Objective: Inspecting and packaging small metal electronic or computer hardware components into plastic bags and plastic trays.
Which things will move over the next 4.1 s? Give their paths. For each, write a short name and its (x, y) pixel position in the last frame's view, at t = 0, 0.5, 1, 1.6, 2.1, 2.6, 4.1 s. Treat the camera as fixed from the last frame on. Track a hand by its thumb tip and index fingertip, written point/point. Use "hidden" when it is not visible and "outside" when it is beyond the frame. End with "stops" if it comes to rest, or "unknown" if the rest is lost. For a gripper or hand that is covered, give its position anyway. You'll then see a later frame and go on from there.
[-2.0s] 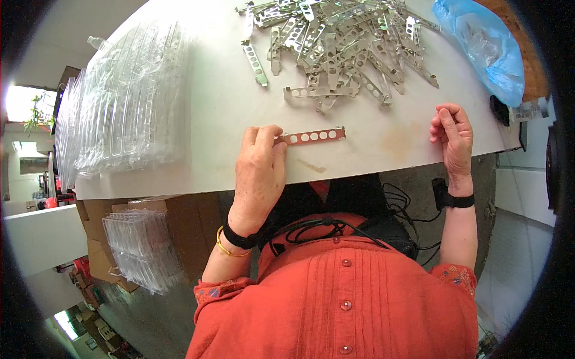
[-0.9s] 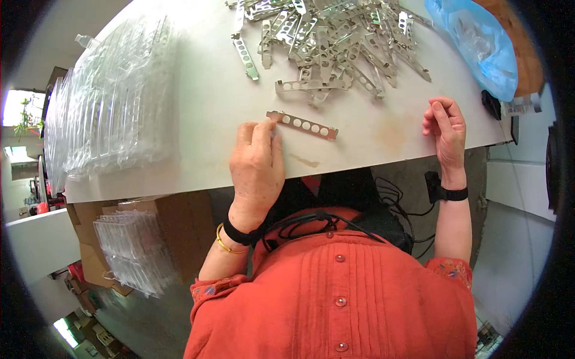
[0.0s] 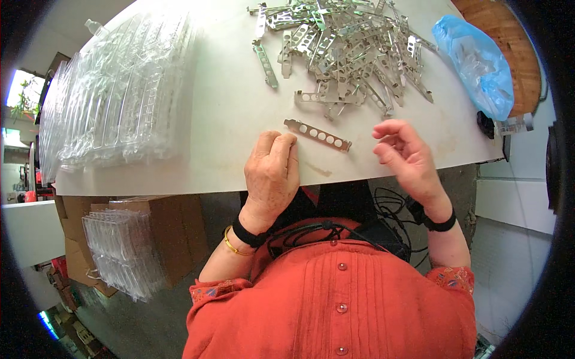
perforated metal bracket: (318, 136) (320, 136) (328, 144) (331, 148) (353, 158) (360, 138) (354, 136)
left hand: (291, 146)/(292, 141) (292, 144)/(293, 140) (330, 158)/(326, 169) (331, 161)/(334, 162) (344, 167)/(343, 165) (336, 152)/(334, 140) (321, 148)/(320, 137)
right hand: (380, 147)/(380, 129) (344, 155)/(347, 140) (339, 173)/(352, 165) (359, 157)/(360, 150) (373, 135)/(366, 136) (391, 122)/(388, 132) (399, 123)/(381, 131)

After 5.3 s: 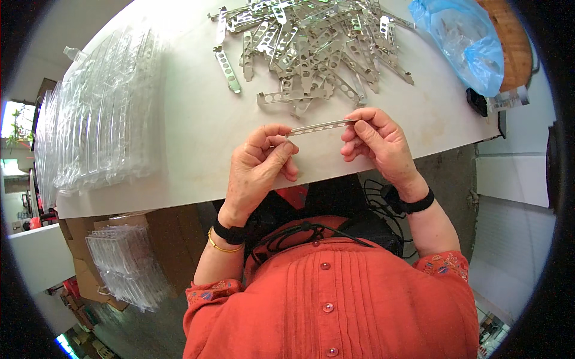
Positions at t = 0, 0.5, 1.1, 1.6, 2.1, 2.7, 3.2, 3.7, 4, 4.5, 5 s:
perforated metal bracket: (321, 127) (320, 134) (323, 136) (324, 135) (307, 142) (288, 147) stops
perforated metal bracket: (291, 97) (291, 97) (291, 97) (291, 97) (291, 97) (291, 97) (291, 97) (291, 90) (301, 91) (330, 124) (298, 123)
left hand: (289, 146)/(291, 131) (288, 148)/(285, 130) (290, 150)/(290, 133) (289, 150)/(289, 133) (270, 154)/(275, 139) (248, 155)/(254, 138) (248, 119)/(246, 99) (263, 98)/(261, 89) (266, 98)/(267, 89) (289, 135)/(293, 123) (264, 131)/(264, 116)
right hand: (362, 122)/(350, 119) (360, 126)/(352, 123) (357, 137)/(352, 119) (356, 140)/(351, 121) (349, 143)/(343, 133) (346, 142)/(339, 137) (347, 139)/(340, 136) (348, 139)/(341, 136) (349, 135)/(342, 131) (357, 131)/(347, 111) (333, 126)/(325, 113)

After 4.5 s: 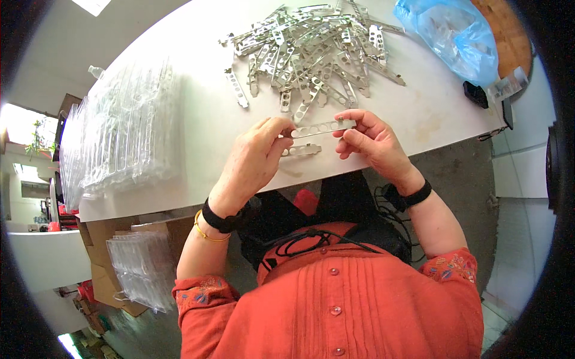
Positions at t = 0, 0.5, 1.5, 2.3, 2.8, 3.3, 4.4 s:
perforated metal bracket: (323, 127) (297, 130) (296, 131) (294, 128) stops
left hand: (287, 139)/(290, 129) (268, 139)/(268, 126) (266, 143)/(264, 131) (265, 138)/(265, 125) stops
right hand: (348, 132)/(339, 116) (327, 130)/(320, 119) (325, 128)/(323, 116) (325, 125)/(323, 119) (323, 114)/(323, 125) (329, 109)/(323, 127) (331, 108)/(322, 125)

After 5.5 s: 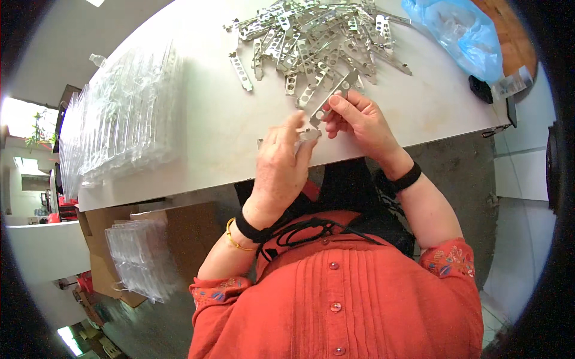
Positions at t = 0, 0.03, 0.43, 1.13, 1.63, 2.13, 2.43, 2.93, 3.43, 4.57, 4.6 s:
perforated metal bracket: (298, 137) (298, 137) (294, 135) (309, 102) (319, 107) stops
left hand: (308, 138)/(305, 121) (304, 138)/(301, 121) (286, 145)/(288, 136) (303, 84)/(306, 89) (311, 90)/(313, 95) stops
right hand: (337, 99)/(325, 107) (338, 98)/(327, 106) (341, 93)/(330, 104) (341, 96)/(336, 109) (341, 96)/(341, 112) (332, 99)/(333, 113) stops

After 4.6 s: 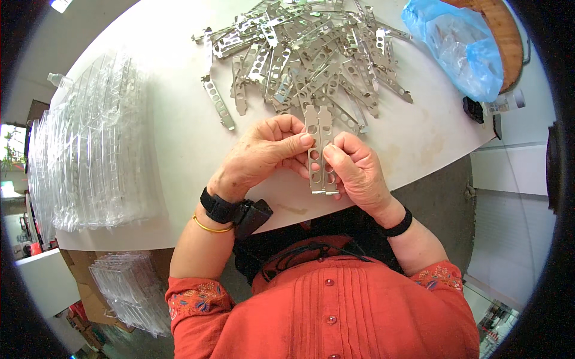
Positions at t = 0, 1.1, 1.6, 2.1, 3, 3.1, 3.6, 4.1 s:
perforated metal bracket: (314, 151) (313, 152) (313, 152) (313, 152) (314, 152) (314, 152) (323, 166) (332, 153)
perforated metal bracket: (327, 150) (326, 150) (327, 151) (327, 151) (327, 151) (327, 151) (337, 164) (346, 151)
left hand: (309, 134)/(310, 139) (308, 135)/(310, 141) (308, 135)/(309, 141) (308, 135)/(309, 141) (309, 136)/(311, 142) (309, 136)/(312, 141) (317, 136)/(315, 142) (329, 136)/(328, 136)
right hand: (331, 148)/(333, 163) (330, 149)/(333, 166) (331, 149)/(332, 165) (330, 149)/(332, 167) (330, 149)/(333, 167) (331, 149)/(334, 166) (337, 145)/(342, 160) (352, 135)/(353, 147)

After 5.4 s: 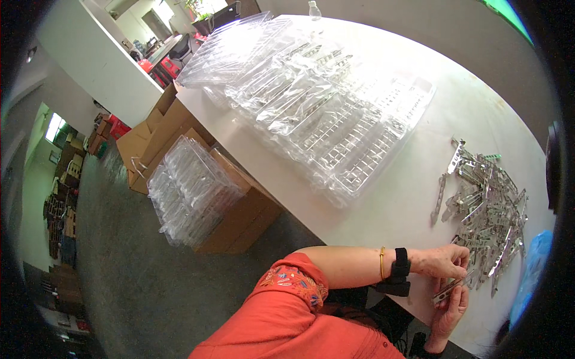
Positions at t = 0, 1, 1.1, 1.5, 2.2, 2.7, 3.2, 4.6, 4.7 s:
left hand: (462, 275)/(459, 273) (459, 280)/(451, 278) (459, 279)/(451, 278) (462, 278)/(454, 280) (463, 273)/(457, 276) (469, 266)/(463, 268) (471, 266)/(465, 267) (467, 273)/(466, 269) (467, 272)/(467, 268)
right hand: (460, 287)/(452, 294) (460, 286)/(452, 290) (461, 286)/(452, 291) (462, 286)/(452, 291) (461, 285)/(452, 290) (462, 285)/(458, 284) stops

